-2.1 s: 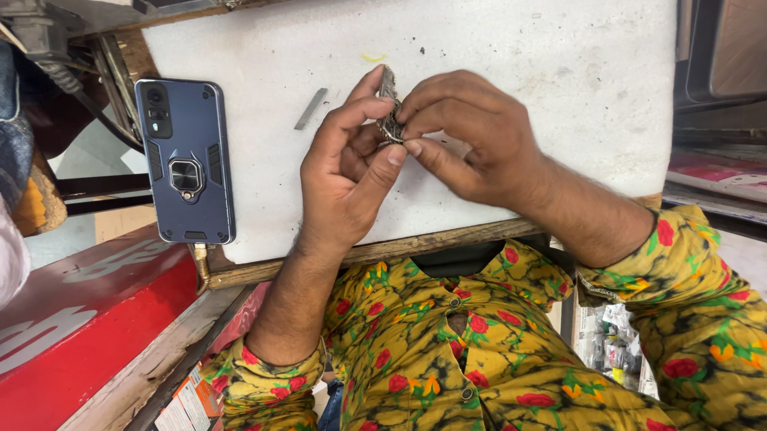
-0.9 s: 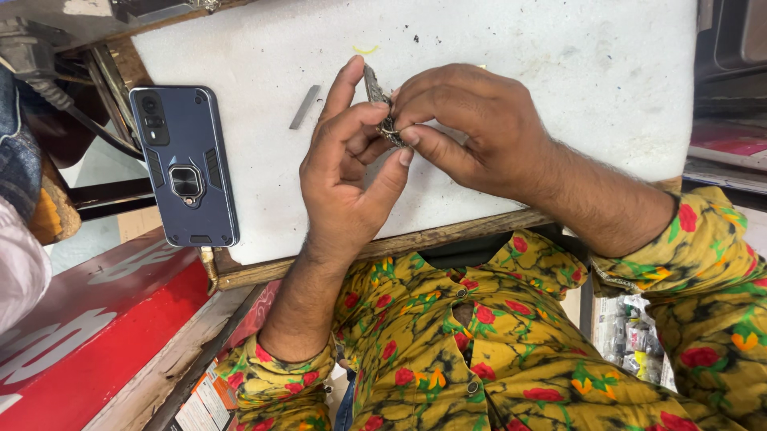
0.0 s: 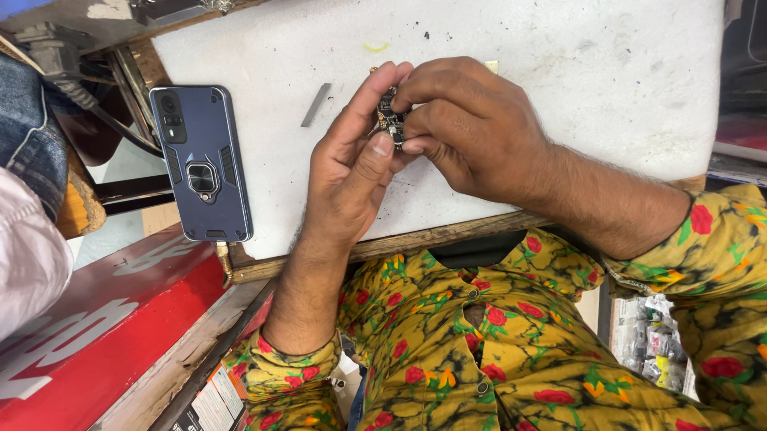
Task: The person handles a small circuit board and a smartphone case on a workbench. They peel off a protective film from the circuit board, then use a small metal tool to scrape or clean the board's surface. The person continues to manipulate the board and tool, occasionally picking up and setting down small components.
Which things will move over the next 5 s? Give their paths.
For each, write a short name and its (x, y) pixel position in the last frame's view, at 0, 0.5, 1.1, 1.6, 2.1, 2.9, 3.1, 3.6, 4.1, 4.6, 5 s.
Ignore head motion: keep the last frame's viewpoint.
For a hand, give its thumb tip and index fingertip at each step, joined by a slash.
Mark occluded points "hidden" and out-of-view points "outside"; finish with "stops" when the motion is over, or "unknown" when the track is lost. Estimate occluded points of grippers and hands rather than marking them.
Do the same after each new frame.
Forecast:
small circuit board: (389, 114) (391, 118) (405, 89) (404, 82) (411, 64) (410, 68) (417, 83) (427, 111) (431, 115) (432, 113) (430, 98)
thin metal blade: (315, 104) (315, 104) (315, 104) (351, 122) (384, 138) (387, 131) (382, 132) (381, 136) hidden hidden hidden
left hand: (381, 138)/(388, 72) (400, 152)/(398, 86) (310, 131)/(287, 109) (333, 129)/(322, 127) (394, 153)/(385, 131) (394, 149)/(389, 126) (389, 145)/(386, 123) (385, 143)/(382, 132) (388, 140)/(378, 132) (382, 144)/(379, 133) (384, 117)/(383, 114)
right hand: (401, 145)/(418, 129) (412, 140)/(431, 137) (409, 133)/(414, 113) (414, 118)/(425, 105) (414, 105)/(431, 96) (413, 114)/(420, 101) (408, 122)/(417, 105) (421, 123)/(407, 99) (424, 127)/(415, 108) (426, 125)/(414, 107) (420, 113)/(409, 90)

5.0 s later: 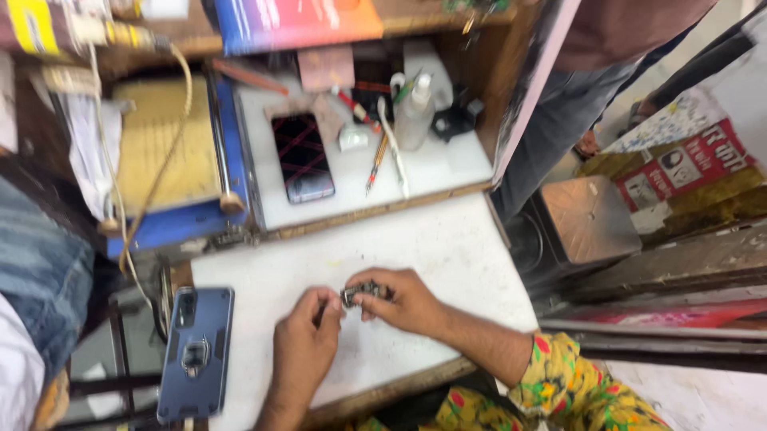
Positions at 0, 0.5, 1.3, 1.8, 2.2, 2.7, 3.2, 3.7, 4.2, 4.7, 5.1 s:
small circuit board: (364, 292) (364, 290) (365, 287) (365, 288) (368, 294) (367, 296) (365, 299) stops
left hand: (336, 305)/(335, 304) (339, 294)/(336, 290) (341, 300)/(337, 298) (344, 302)/(337, 299) (344, 307)/(340, 299) (345, 305)/(341, 301) (340, 308)/(333, 305) (337, 333)/(330, 327) (337, 318)/(332, 306) (339, 316)/(333, 310) (342, 316)/(337, 310)

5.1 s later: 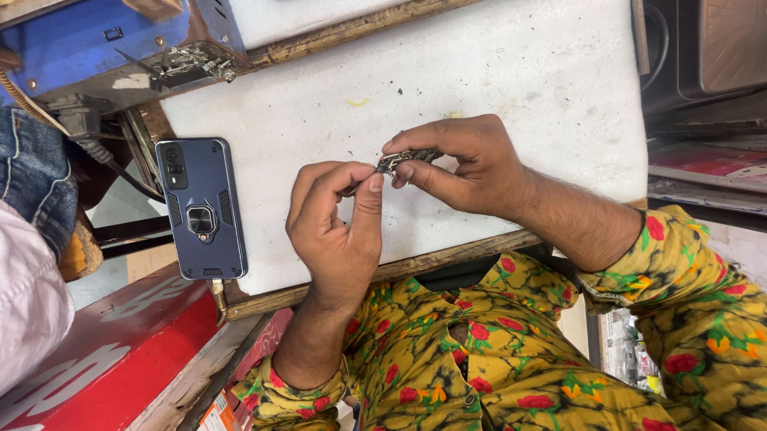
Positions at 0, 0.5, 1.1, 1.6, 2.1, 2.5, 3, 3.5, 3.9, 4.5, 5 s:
small circuit board: (407, 158) (407, 159) (405, 165) (401, 172) (409, 155) (408, 165) (408, 167) (406, 169) (404, 176) (405, 161) (398, 145)
thin metal blade: (362, 183) (374, 169) hidden hidden (364, 182) (373, 181) (366, 192) (376, 180) (376, 180) (376, 180) hidden
left hand: (377, 176)/(369, 168) (379, 176)/(370, 173) (386, 181)/(377, 188) (386, 191)/(381, 198) (372, 190)/(362, 184) (377, 183)/(368, 175) (382, 185)/(366, 180) (379, 183)/(370, 182) (380, 193)/(375, 199) (368, 193)/(362, 193) (194, 122)/(192, 124)
right hand: (401, 173)/(393, 147) (404, 167)/(392, 148) (401, 173)/(390, 155) (400, 176)/(391, 158) (405, 167)/(394, 150) (403, 173)/(392, 154) (403, 177)/(391, 158) (403, 179)/(392, 162) (403, 185)/(389, 170) (402, 171)/(389, 155) (403, 147)/(375, 116)

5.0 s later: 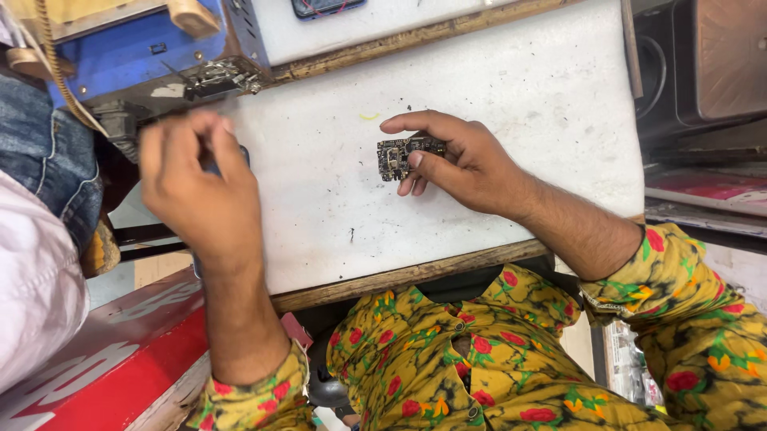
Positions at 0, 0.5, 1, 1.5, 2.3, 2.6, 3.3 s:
small circuit board: (407, 156) (409, 150) (409, 144) (409, 146) (407, 144) (406, 140) (454, 85)
small yellow tape strip: hidden hidden hidden (402, 163) (383, 156) (381, 159) (376, 169)
left hand: (218, 129)/(217, 130) (387, 164)/(374, 140) (389, 148)/(385, 137) (378, 166)/(390, 153) (396, 158)/(405, 163) (394, 156)/(404, 155) (385, 172)/(381, 174)
right hand: (412, 158)/(386, 128) (410, 159)/(388, 111) (407, 151)/(394, 124) (411, 151)/(391, 136) (414, 154)/(398, 127) (417, 150)/(405, 130) (450, 98)/(441, 73)

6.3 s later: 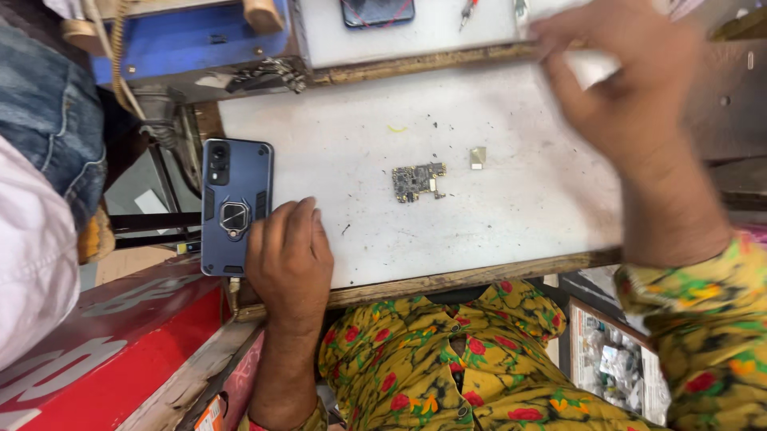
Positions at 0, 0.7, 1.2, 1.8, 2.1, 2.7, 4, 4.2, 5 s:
small circuit board: (417, 181) (404, 173) (437, 200) (391, 201) (401, 200) (431, 214) (454, 166) (456, 162) (454, 202)
left hand: (325, 212)/(319, 201) (416, 204)/(387, 187) (461, 232)/(425, 208) (404, 218)/(366, 183) (408, 216)/(377, 180) (435, 222)/(416, 198) (245, 94)/(233, 93) (246, 98)/(230, 91) (250, 98)/(237, 98)
right hand: (532, 59)/(530, 47) (450, 165)/(434, 139) (458, 197)/(429, 186) (523, 104)/(510, 115) (495, 126)/(482, 123) (450, 211)/(439, 203) (450, 180)/(454, 157) (456, 169)/(450, 158) (468, 199)/(489, 203)

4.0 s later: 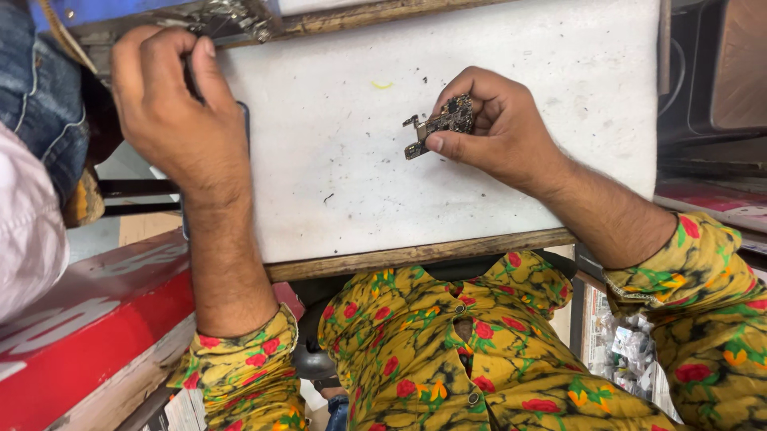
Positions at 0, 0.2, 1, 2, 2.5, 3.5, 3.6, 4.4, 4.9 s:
small circuit board: (441, 126) (443, 121) (439, 166) (431, 144) (418, 116) (434, 100) (434, 101) (426, 110) (416, 132)
copper foil film: hidden hidden (433, 162) (426, 139) (409, 113) (373, 102) (365, 98) (354, 87) hidden
left hand: (202, 43)/(186, 40) (207, 48)/(187, 40) (214, 48)/(197, 48) (406, 145)/(395, 117) (382, 111)/(369, 93) (364, 115)/(350, 114) (360, 111)/(346, 110) (348, 96)/(337, 88) unknown
right hand: (435, 141)/(441, 115) (441, 128)/(436, 117) (454, 162)/(475, 166) (451, 144)/(452, 145) (435, 138)/(412, 91) (457, 96)/(434, 69) (458, 98)/(433, 70) (449, 107)/(427, 71) (438, 126)/(411, 100)

